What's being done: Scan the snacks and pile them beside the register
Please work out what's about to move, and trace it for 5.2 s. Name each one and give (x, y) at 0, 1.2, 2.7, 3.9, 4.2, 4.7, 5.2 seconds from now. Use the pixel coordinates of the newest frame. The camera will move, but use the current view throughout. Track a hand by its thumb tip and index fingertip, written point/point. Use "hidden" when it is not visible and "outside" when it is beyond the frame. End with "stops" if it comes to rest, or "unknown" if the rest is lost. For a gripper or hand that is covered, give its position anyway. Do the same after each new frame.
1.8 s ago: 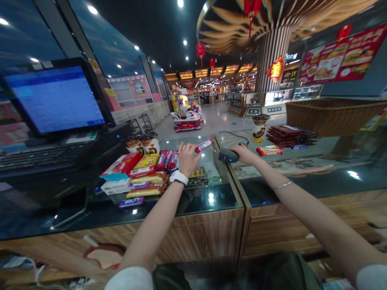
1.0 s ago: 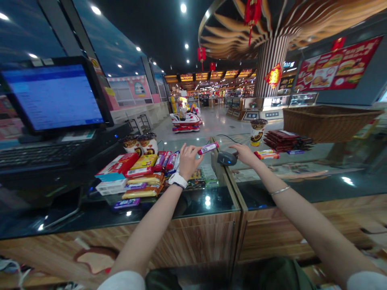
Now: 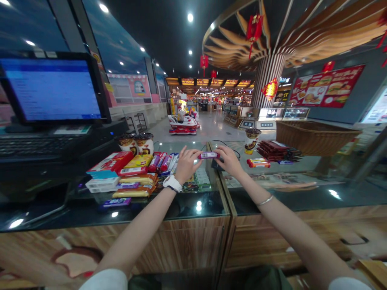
pink and white candy stick: (209, 155) (163, 161) (168, 166) (168, 162) stops
left hand: (202, 159)/(204, 154) (162, 166)/(162, 160) (164, 170)/(162, 166) (198, 177)/(197, 165) (228, 183)/(229, 169) (256, 177)/(256, 165) (257, 173)/(256, 162)
right hand: (216, 159)/(212, 153) (172, 158)/(166, 154) (172, 163)/(166, 161) (205, 173)/(199, 161) (234, 174)/(229, 160) (261, 172)/(256, 158) (264, 171)/(261, 158)

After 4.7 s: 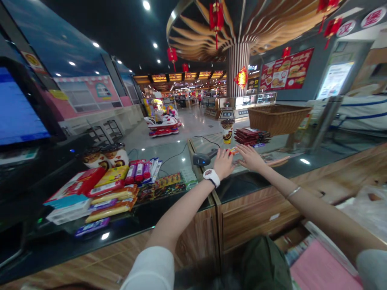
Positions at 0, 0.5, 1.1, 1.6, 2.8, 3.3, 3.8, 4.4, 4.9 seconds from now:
orange and white snack tube with red ends: (238, 155) (238, 155) (237, 151) (237, 152) (193, 153) (187, 155) (190, 155) (187, 155) (182, 153)
left hand: (235, 165)/(234, 154) (236, 162)/(234, 152) (234, 160)/(234, 152) (232, 160)/(234, 153) (188, 156)/(190, 152) (185, 159)/(186, 154) (185, 160)/(185, 155) (181, 159)/(181, 155) (178, 159)/(178, 156)
right hand: (239, 160)/(234, 148) (242, 158)/(238, 147) (243, 157)/(238, 151) (242, 155)/(238, 151) (199, 153)/(193, 150) (193, 157)/(188, 153) (199, 152)/(194, 145) (212, 162)/(203, 156) (208, 162)/(200, 157)

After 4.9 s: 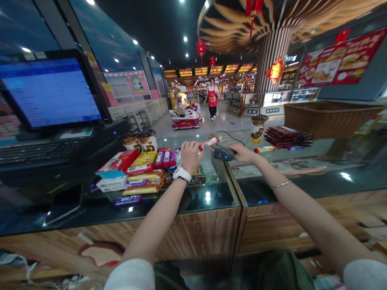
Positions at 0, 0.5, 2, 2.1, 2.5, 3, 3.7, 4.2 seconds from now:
orange and white snack tube with red ends: (209, 143) (202, 142) (206, 143) (207, 143) (210, 144) (214, 146) (217, 147) (204, 151)
left hand: (202, 149)/(202, 146) (198, 150)/(198, 149) (201, 151)/(200, 149) (201, 151)/(200, 149) (203, 151)/(204, 149) (207, 151)/(207, 148) (211, 152)/(212, 147) (201, 156)/(201, 152)

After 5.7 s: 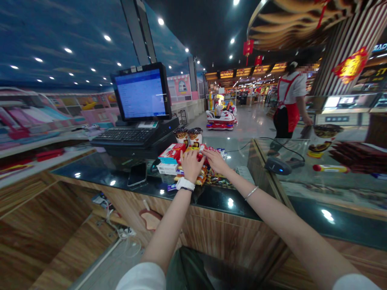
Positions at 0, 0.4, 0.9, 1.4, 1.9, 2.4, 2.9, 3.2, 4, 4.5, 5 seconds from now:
flat purple snack bar: (172, 187) (172, 187) (172, 187) (172, 187) (172, 187) (181, 185) (196, 171) (196, 173) (192, 170) (189, 168) (189, 168)
left hand: (203, 156)/(200, 153) (205, 157)/(203, 151) (207, 159)/(205, 154) (211, 160)/(210, 149) (185, 183)/(185, 174) (179, 187)/(182, 184) (193, 173)/(197, 168) (193, 175)/(195, 169) (209, 175)/(211, 165) (265, 180)/(268, 168) (317, 181)/(321, 168)
right hand: (208, 157)/(200, 152) (208, 157)/(202, 152) (212, 154)/(213, 148) (213, 154)/(214, 146) (196, 178)/(189, 166) (193, 191)/(184, 180) (200, 175)/(197, 171) (200, 176)/(196, 174) (224, 179)/(215, 167) (276, 175)/(269, 160) (327, 177)/(317, 159)

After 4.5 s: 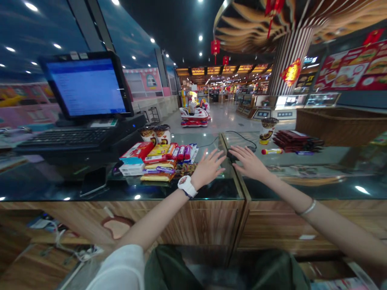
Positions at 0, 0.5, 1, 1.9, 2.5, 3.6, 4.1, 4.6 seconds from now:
yellow snack tube with red ends: (272, 151) (272, 151) (272, 151) (271, 150) (270, 145) (225, 143) (222, 140) (221, 141)
left hand: (225, 169)/(227, 158) (262, 164)/(265, 154) (270, 154)/(271, 146) (264, 153)/(265, 150) (262, 148)/(264, 145) (220, 149)/(222, 143) (216, 145)/(216, 139) (215, 147)/(216, 142)
right hand: (233, 164)/(228, 152) (270, 161)/(263, 147) (277, 153)/(270, 141) (275, 155)/(270, 149) (276, 150)/(269, 144) (232, 147)/(225, 142) (251, 146)/(240, 136) (244, 155)/(235, 151)

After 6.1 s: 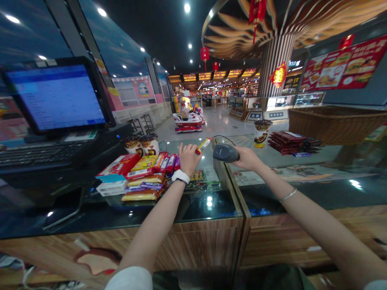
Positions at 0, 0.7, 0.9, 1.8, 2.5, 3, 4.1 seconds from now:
yellow snack tube with red ends: (203, 146) (204, 146) (205, 146) (208, 146) (209, 147) (219, 151) (195, 161)
left hand: (201, 152)/(199, 150) (202, 152)/(201, 150) (203, 153)/(201, 150) (205, 153)/(203, 150) (206, 153)/(205, 150) (214, 157)/(215, 150) (193, 167)/(194, 160)
right hand: (230, 160)/(227, 153) (232, 158)/(228, 147) (233, 158)/(229, 146) (234, 162)/(228, 151) (236, 162)/(230, 145) (225, 158)/(222, 138) (203, 160)/(195, 157)

